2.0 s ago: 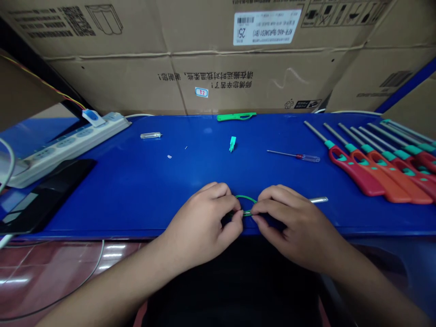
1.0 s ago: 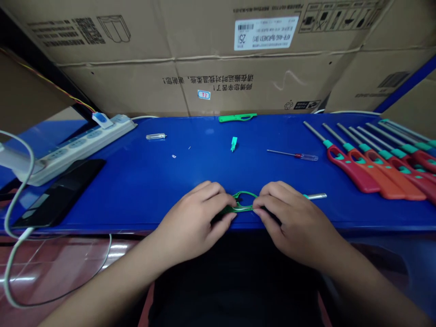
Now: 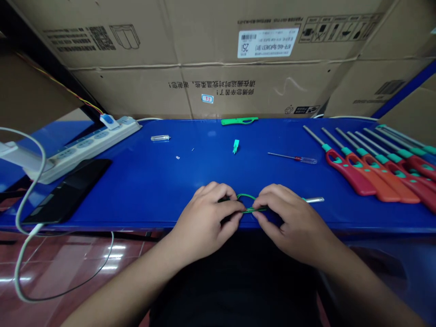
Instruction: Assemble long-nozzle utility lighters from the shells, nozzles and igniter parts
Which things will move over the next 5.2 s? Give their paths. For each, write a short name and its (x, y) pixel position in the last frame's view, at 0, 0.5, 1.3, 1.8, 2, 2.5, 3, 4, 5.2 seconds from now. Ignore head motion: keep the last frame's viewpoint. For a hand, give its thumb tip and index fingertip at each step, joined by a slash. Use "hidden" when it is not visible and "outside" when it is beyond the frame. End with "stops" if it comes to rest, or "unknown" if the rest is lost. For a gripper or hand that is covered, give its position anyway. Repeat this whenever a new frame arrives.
teal plastic trigger: (236, 146) (236, 146) (240, 175) (246, 204) stops
left hand: (240, 214)/(248, 210) (238, 214)/(245, 205) (238, 179)/(241, 175) (238, 213)/(240, 205) (235, 209)/(233, 197) (236, 213)/(239, 212) (235, 213)/(246, 210) (232, 213)/(249, 214) (238, 213)/(240, 204)
right hand: (258, 211)/(254, 211) (256, 163)/(245, 153) (249, 179)/(236, 170) (259, 205)/(255, 210) (259, 204)/(256, 209) (257, 206)/(258, 214) (258, 203)/(262, 212) (258, 206)/(263, 217) (256, 206)/(260, 215)

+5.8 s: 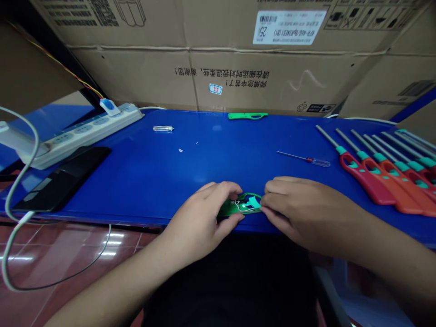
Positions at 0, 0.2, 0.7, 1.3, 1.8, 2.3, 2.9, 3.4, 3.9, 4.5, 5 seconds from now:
left hand: (240, 215)/(241, 196) (241, 215)/(243, 196) (241, 215)/(246, 200) (242, 215)/(244, 206) (240, 215)/(251, 210) (237, 218)/(254, 219) (241, 218)/(251, 220) (238, 215)/(245, 203) (240, 217)/(247, 202) (228, 218)/(233, 205) (246, 215)/(246, 214)
right hand: (265, 208)/(271, 217) (264, 205)/(269, 215) (260, 206)/(265, 212) (260, 205)/(265, 212) (261, 208)/(259, 217) (259, 211)/(262, 220) unknown

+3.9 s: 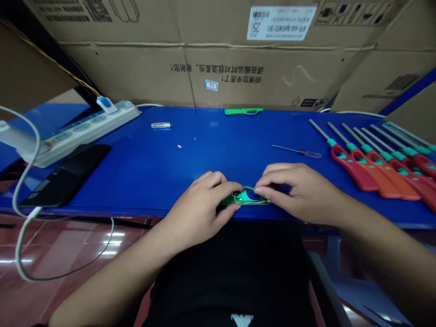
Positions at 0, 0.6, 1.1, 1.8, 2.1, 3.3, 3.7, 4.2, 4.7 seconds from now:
left hand: (237, 205)/(244, 191) (227, 206)/(231, 195) (243, 203)/(243, 202) (241, 198)/(240, 200) (240, 197)/(238, 201) (237, 200)/(239, 204) (240, 208)/(246, 207) (238, 208)/(242, 209) (236, 208)/(244, 210)
right hand: (258, 191)/(255, 194) (258, 204)/(254, 199) (259, 203)/(255, 203) (259, 203)/(256, 204) (257, 202)/(254, 202) (256, 211)/(253, 206) (256, 211)/(253, 209) (257, 213)/(255, 211) (258, 214)/(252, 208)

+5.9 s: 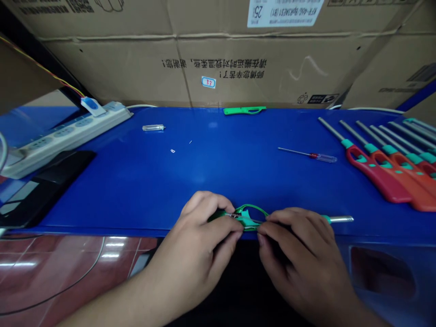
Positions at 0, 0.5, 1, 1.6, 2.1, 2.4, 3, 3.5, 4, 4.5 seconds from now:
left hand: (234, 230)/(245, 231) (233, 230)/(244, 232) (233, 230)/(243, 229) (234, 230)/(244, 231) (236, 230)/(243, 231) (236, 229)/(241, 220) (241, 228)/(244, 224) (239, 227)/(240, 227) stops
right hand: (265, 233)/(261, 230) (265, 234)/(260, 234) (260, 234)/(248, 227) (264, 232)/(258, 225) (265, 232)/(261, 221) (264, 230)/(261, 223) (265, 231)/(264, 227) (265, 235)/(270, 228) (266, 234)/(265, 231) (265, 236)/(261, 235)

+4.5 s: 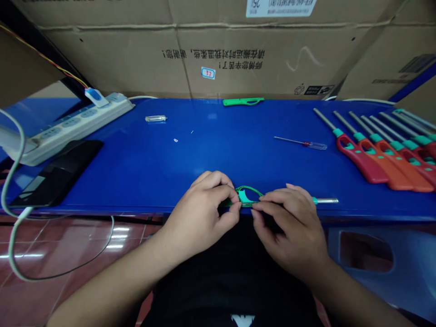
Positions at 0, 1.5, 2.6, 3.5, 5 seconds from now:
green lighter shell with metal nozzle: (253, 202) (250, 198) (248, 193) stops
clear gas tank: (156, 118) (156, 118) hidden (183, 107) (231, 125)
small white plastic lever: (176, 140) (176, 140) (176, 140) hidden (239, 116)
right hand: (259, 212)/(256, 210) (253, 209)/(252, 204) (214, 147)/(207, 147) (197, 131)/(196, 133) (247, 112)/(240, 116)

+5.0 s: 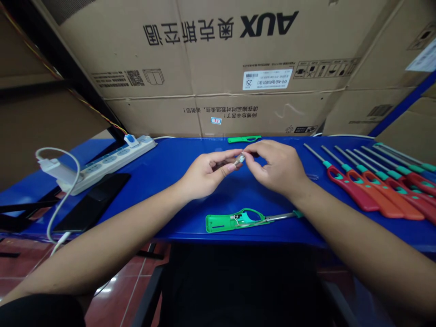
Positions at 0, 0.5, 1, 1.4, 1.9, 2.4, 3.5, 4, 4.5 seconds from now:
clear gas tank: (236, 161) (233, 161) (233, 164) (232, 166) (231, 167) (214, 210) (222, 220) (222, 220) (222, 225)
small white plastic lever: (242, 158) (241, 163) (240, 166) (239, 169) (238, 170) (223, 211) (229, 221) (230, 221) (230, 226)
left hand: (238, 167)/(245, 152) (228, 164)/(240, 158) (229, 165)/(240, 162) (226, 166)/(238, 164) (225, 165)/(237, 164) (209, 213)/(221, 202) (216, 224)/(228, 214) (216, 224)/(228, 214) (220, 233)/(230, 221)
right hand: (248, 154)/(243, 157) (252, 164)/(245, 165) (251, 165)/(244, 168) (250, 169)/(244, 172) (246, 169)/(243, 172) (250, 213)/(245, 211) (247, 227)/(245, 229) stops

